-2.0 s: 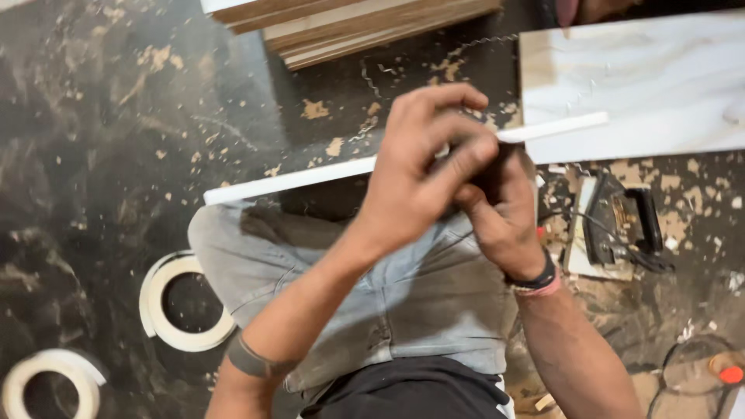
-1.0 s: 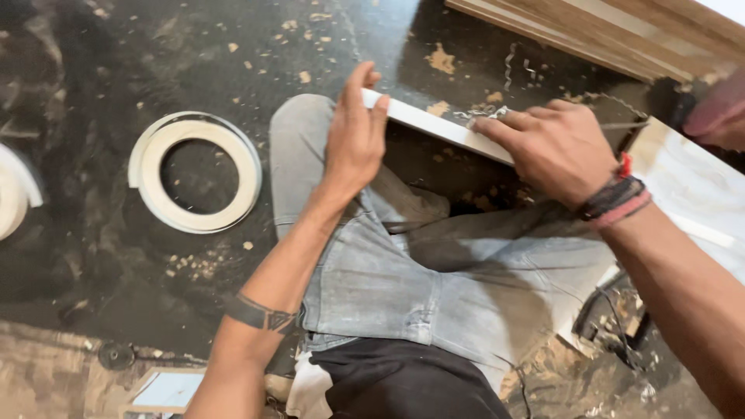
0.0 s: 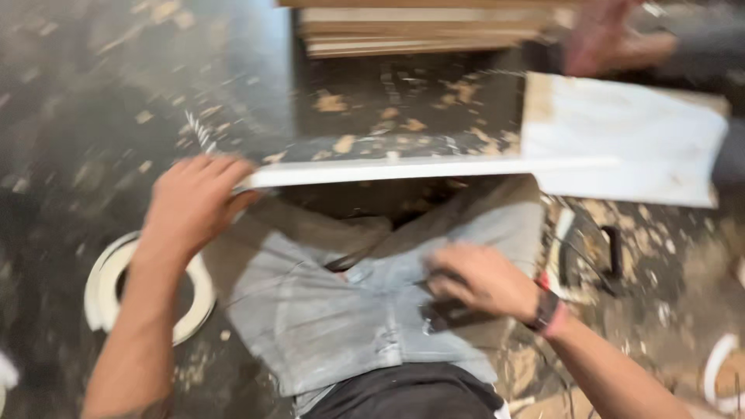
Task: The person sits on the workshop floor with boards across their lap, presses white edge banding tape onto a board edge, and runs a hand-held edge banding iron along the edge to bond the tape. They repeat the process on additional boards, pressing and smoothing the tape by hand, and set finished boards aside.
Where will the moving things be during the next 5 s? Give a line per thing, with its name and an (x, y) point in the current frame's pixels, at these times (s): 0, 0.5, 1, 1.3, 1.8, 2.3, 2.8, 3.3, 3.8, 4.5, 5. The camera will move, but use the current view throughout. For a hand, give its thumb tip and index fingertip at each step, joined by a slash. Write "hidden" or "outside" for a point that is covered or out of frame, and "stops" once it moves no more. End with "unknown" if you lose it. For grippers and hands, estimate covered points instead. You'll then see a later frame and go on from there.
white marble-patterned board: (425, 170) (455, 161) (493, 189) (559, 142) (630, 140) (635, 136) (636, 142) (636, 142) (636, 142) (601, 167) (589, 162)
left hand: (255, 197)/(249, 174) (274, 162)/(263, 141) (337, 208)/(360, 188) (460, 178)/(471, 176) (466, 180)/(508, 162) (272, 196)/(270, 171) (239, 203)/(232, 194) (224, 206)/(217, 199) (215, 206)/(211, 199) (198, 207)/(195, 207) (209, 212)/(207, 209)
right hand: (436, 285)/(428, 265) (479, 169)/(472, 161) (553, 215)/(552, 213) (551, 194)/(557, 181) (559, 187)/(565, 148) (500, 119)/(515, 88) outside outside (605, 93)/(634, 86) (627, 195)/(630, 204) (604, 188)/(614, 197)

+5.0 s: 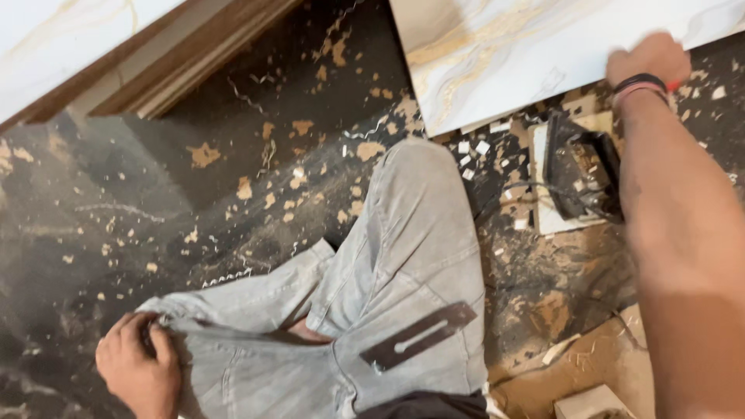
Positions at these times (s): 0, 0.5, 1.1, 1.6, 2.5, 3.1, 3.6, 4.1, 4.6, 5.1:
white marble-patterned board: (553, 35) (544, 44) (542, 49) (535, 51) (574, 26) outside hidden hidden hidden hidden
white marble-patterned board: (58, 41) (58, 41) (58, 41) (58, 41) (58, 41) (58, 41) (53, 117) (50, 164) (194, 255) (143, 345)
white edge banding tape roll: (142, 390) (142, 390) (142, 390) (142, 390) (142, 390) (142, 390) (142, 390) (159, 387) (172, 375) (172, 381)
left hand: (155, 329)/(151, 327) (208, 256)/(206, 228) (430, 117)/(456, 96) (430, 114)/(455, 99) (314, 208)/(324, 175) (218, 303)/(208, 281) (189, 300)/(167, 286) (106, 362)/(112, 367) (108, 407)/(125, 409) outside
right hand: (589, 59)/(610, 62) (476, 122)/(474, 73) (454, 127)/(470, 72) (471, 120)/(465, 82) (510, 123)/(470, 85) (440, 8)/outside unknown

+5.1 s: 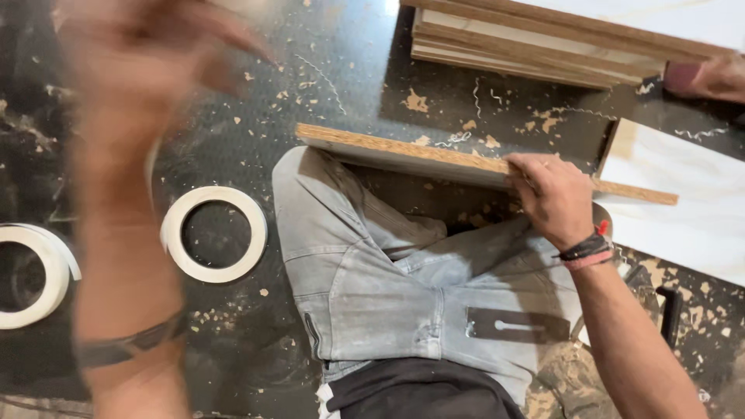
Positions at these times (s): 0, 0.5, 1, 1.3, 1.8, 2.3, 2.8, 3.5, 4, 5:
white marble-patterned board: (483, 170) (507, 177) (499, 179) (513, 183) (521, 187) (498, 182) (471, 175) (470, 169) (465, 166) (482, 165)
black-handled electric iron: (652, 305) (652, 305) (652, 305) (652, 305) (652, 305) (654, 319) outside (636, 189) (704, 210) (653, 183)
left hand: (212, 44)/(221, 8) (499, 177)/(493, 158) (305, 123)/(296, 110) (474, 171)/(492, 146) (610, 207)/(610, 199) (614, 204)/(609, 197) (614, 205)/(614, 195) (531, 176)/(522, 169) (536, 174)/(525, 167) (416, 151)/(411, 145)
right hand: (509, 177)/(509, 159) (507, 186)/(516, 167) (649, 212)/(656, 199) (647, 213)/(649, 199) (704, 260)/(714, 254) (668, 289)/(661, 291) outside (642, 138)/(654, 150) (736, 160)/(735, 173) (677, 140)/(678, 145)

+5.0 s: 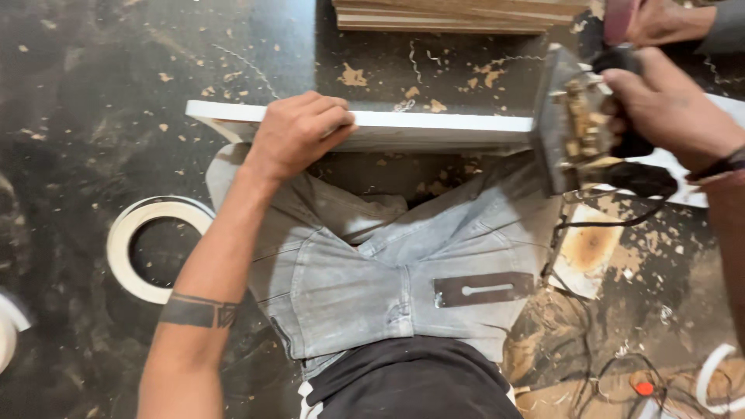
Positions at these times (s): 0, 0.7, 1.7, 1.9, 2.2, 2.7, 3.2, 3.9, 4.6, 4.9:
white marble-patterned board: (413, 132) (386, 130) (367, 154) (367, 154) (367, 154) (367, 154) (348, 137) (409, 133) (425, 146) (459, 145)
black-handled electric iron: (585, 120) (446, 112) (243, 109) (238, 110) (237, 111) (240, 109) (392, 116) (461, 119) (618, 234) (611, 259)
left hand: (351, 127)/(343, 122) (318, 122)/(308, 118) (239, 94)/(239, 95) (233, 91)/(234, 94) (219, 80)/(214, 90) (183, 135)/(170, 102) (238, 110)/(235, 90) (230, 125)/(228, 107) (212, 135)/(211, 117) (321, 152)/(324, 117)
right hand: (607, 72)/(609, 77) (446, 55)/(463, 62) (222, 35)/(250, 35) (221, 33)/(250, 33) (220, 30)/(251, 34) (218, 41)/(249, 43) (409, 56)/(422, 61) (456, 80)/(458, 85) (624, 213)/(618, 207) (617, 222)/(631, 212)

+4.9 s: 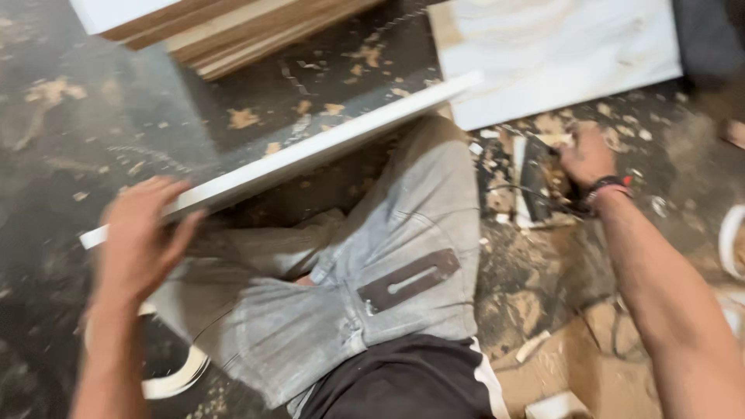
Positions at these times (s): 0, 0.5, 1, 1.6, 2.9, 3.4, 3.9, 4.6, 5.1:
white marble-patterned board: (297, 161) (298, 157) (296, 154) (267, 154) (295, 142) (332, 138) (303, 148) (272, 162) (284, 160)
black-handled electric iron: (549, 180) (516, 184) stops
left hand: (198, 215)/(184, 184) (310, 151)/(296, 141) (317, 153)/(301, 142) (143, 179)/(141, 175) (134, 203)/(78, 152) (215, 111)/(169, 86) (157, 159)/(144, 151) (116, 177)/(123, 181) (120, 178)/(131, 183)
right hand: (547, 139)/(558, 123) (433, 101)/(434, 84) (449, 93)/(442, 78) (271, 118)/(247, 71) (411, 69)/(396, 57) (413, 71)/(405, 70) (415, 69)/(428, 78) (367, 64)/(372, 73) (474, 9)/(452, 45)

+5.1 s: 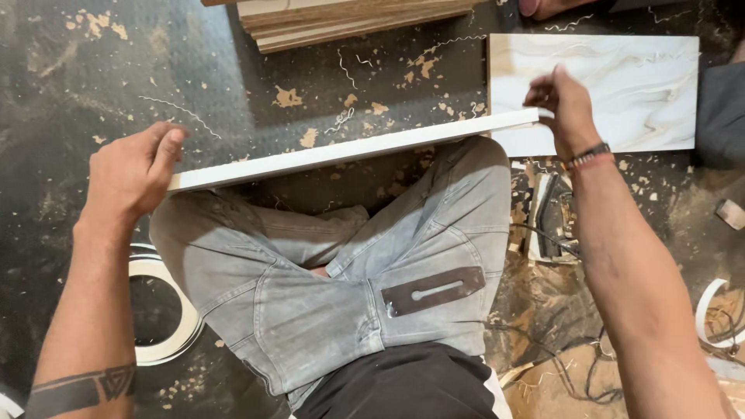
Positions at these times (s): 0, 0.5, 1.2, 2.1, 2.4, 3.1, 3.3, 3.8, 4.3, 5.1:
white marble-patterned board: (355, 151) (353, 151) (343, 151) (353, 151) (338, 151) (352, 152) (354, 147) (354, 147) (363, 144) (348, 155)
slotted dark metal blade: (433, 291) (433, 291) (433, 291) (433, 291) (433, 291) (437, 289) (427, 307) (415, 240) (204, 110) (411, 56)
left hand: (178, 133)/(180, 139) (181, 137)/(179, 137) (192, 136)/(187, 141) (311, 171)/(299, 136) (386, 147)/(373, 132) (407, 314)/(397, 283) (405, 310)/(401, 292) (420, 245)/(437, 225) (291, 134)/(325, 132) (480, 112)/(470, 112)
right hand: (556, 51)/(523, 78) (538, 124)/(534, 112) (457, 77)/(461, 74) (523, 109)/(528, 97) (460, 130)/(469, 115) (523, 117)/(520, 105) (524, 117)/(521, 108) (524, 116)/(522, 108) (524, 119)/(520, 109) (516, 119)/(514, 113)

